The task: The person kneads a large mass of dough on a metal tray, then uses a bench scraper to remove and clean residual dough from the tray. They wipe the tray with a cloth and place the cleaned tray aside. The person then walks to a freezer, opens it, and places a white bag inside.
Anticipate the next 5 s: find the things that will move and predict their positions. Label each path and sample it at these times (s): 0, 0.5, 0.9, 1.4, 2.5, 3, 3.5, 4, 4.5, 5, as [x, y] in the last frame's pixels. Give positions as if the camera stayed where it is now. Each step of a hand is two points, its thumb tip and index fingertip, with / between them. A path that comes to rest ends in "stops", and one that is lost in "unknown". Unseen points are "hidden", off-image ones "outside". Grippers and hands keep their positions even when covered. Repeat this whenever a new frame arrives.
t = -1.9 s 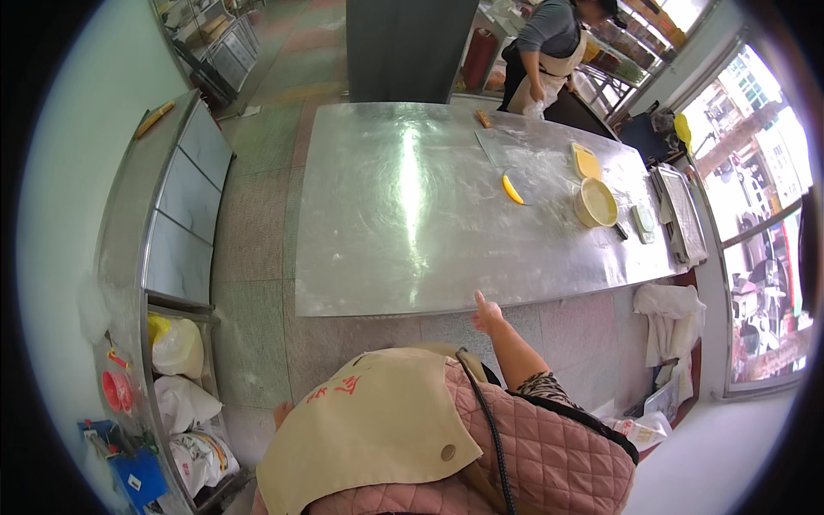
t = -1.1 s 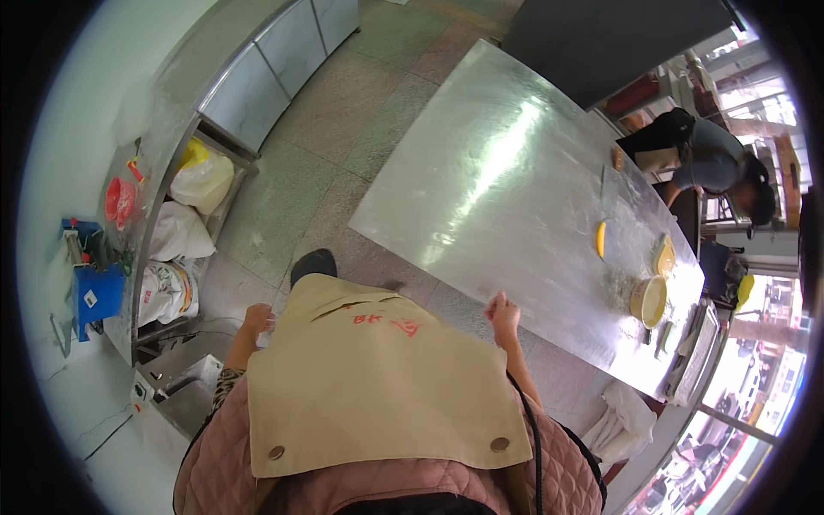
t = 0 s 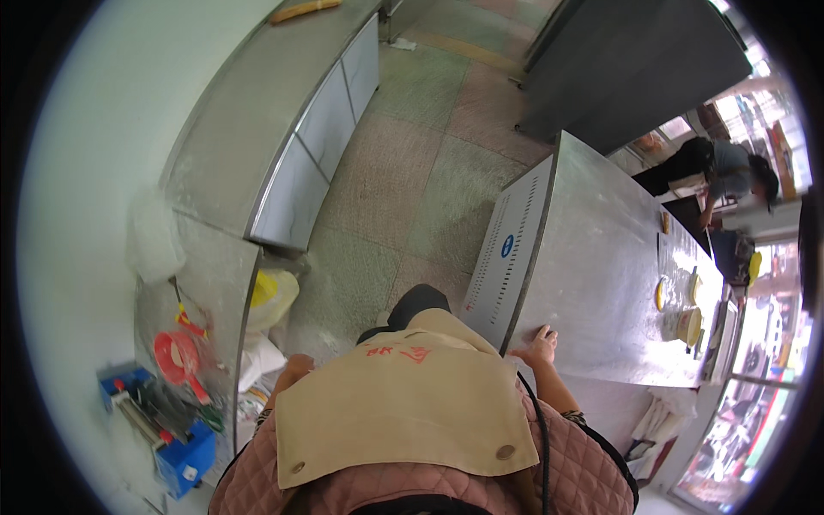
left hand: [314, 364]/[311, 365] [326, 220]/[326, 224] [364, 138]/[364, 143] [406, 60]/[404, 60] [615, 171]/[613, 172] [644, 192]/[641, 193] [659, 189]/[655, 188] [685, 206]/[682, 206] [674, 197]/[670, 198] [705, 224]/[703, 223]
right hand: [510, 355]/[550, 325] [550, 248]/[559, 248] [559, 166]/[563, 166] [551, 181]/[567, 195] [577, 195]/[583, 214] [613, 222]/[612, 235] [673, 225]/[669, 228] [656, 249]/[647, 255] [655, 246]/[647, 252] [669, 227]/[663, 233]

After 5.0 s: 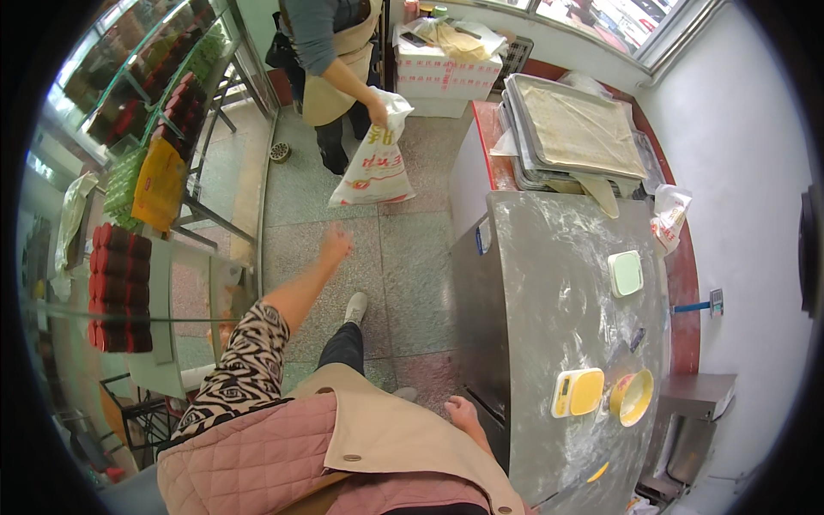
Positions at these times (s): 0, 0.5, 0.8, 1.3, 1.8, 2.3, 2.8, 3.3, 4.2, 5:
white sack with red and yellow print: [375, 161] [342, 208] [346, 203] [335, 188] [326, 179] [313, 192] [321, 199] [311, 212] [310, 213] [317, 223]
left hand: [352, 235]/[343, 228] [324, 213]/[314, 202] [323, 223]/[318, 213] [319, 226]/[323, 213] [313, 228]/[307, 224] [308, 242]/[303, 234] [337, 231]/[328, 218] [308, 230]/[303, 227] [333, 227]/[334, 229] [336, 242]/[330, 234]
right hand: [446, 404]/[453, 398] [391, 291]/[400, 282] [359, 237]/[363, 217] [358, 226]/[358, 218] [372, 196]/[359, 188] [344, 208]/[330, 206] [348, 216]/[345, 184] [343, 233]/[328, 208] [332, 217]/[315, 214] [345, 217]/[340, 218]

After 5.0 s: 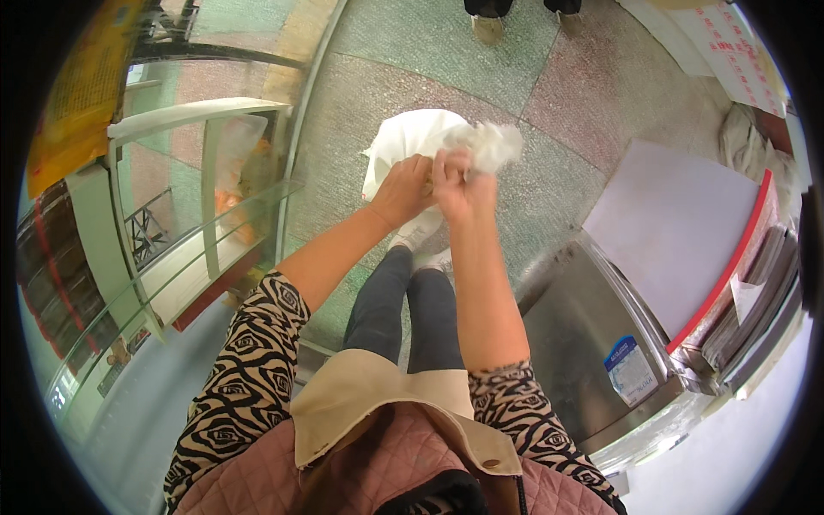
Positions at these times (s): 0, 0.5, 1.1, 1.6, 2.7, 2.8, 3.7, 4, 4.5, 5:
white sack with red and yellow print: [418, 152] [430, 155] [430, 159] [434, 165] [495, 301] [494, 307] [429, 334] [392, 283] [303, 194] [282, 212]
stainless steel freezer door: [583, 341] [583, 341] [583, 341] [583, 341] [583, 341] [583, 341] [503, 368] [500, 342] [500, 320] [516, 194]
left hand: [438, 188]/[433, 166] [433, 180]/[421, 134] [414, 190]/[418, 185] [425, 209]/[451, 179] [458, 316]/[462, 292] [456, 320]/[461, 296] [384, 339]/[397, 325] [333, 297]/[346, 279] [256, 221]/[264, 191] [248, 226]/[253, 206]
right hand: [478, 149]/[468, 146] [436, 179]/[456, 138] [440, 212]/[450, 170] [437, 185]/[432, 185] [467, 401]/[469, 404] [471, 406]/[472, 412] [423, 398]/[427, 403] [364, 359]/[368, 359] [311, 338]/[364, 325] [328, 214]/[375, 199]

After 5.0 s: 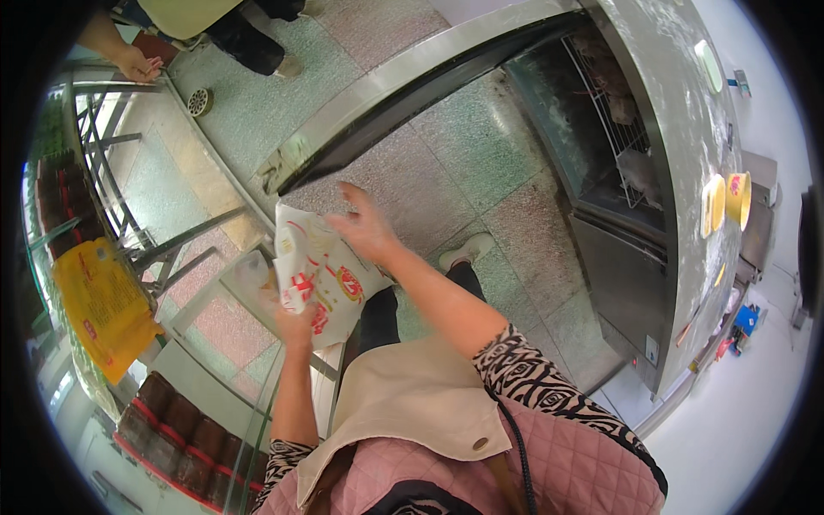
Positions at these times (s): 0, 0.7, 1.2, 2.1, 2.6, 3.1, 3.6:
white sack with red and yellow print: [322, 274] [452, 228] [492, 215] [554, 144] [578, 117] [563, 92] [562, 79]
stainless steel freezer door: [412, 93] [429, 31] stops
left hand: [312, 307]/[302, 293] [440, 267]/[434, 249] [569, 303]/[548, 250] [538, 126]/[548, 130] [575, 68]/[580, 70] [549, 46]/[539, 45] [554, 71]/[559, 49]
right hand: [336, 225]/[351, 190] [485, 269]/[480, 268] [510, 210]/[495, 215] [576, 179]/[570, 175] [601, 150]/[599, 144] [595, 106]/[601, 111] [576, 91]/[597, 94]

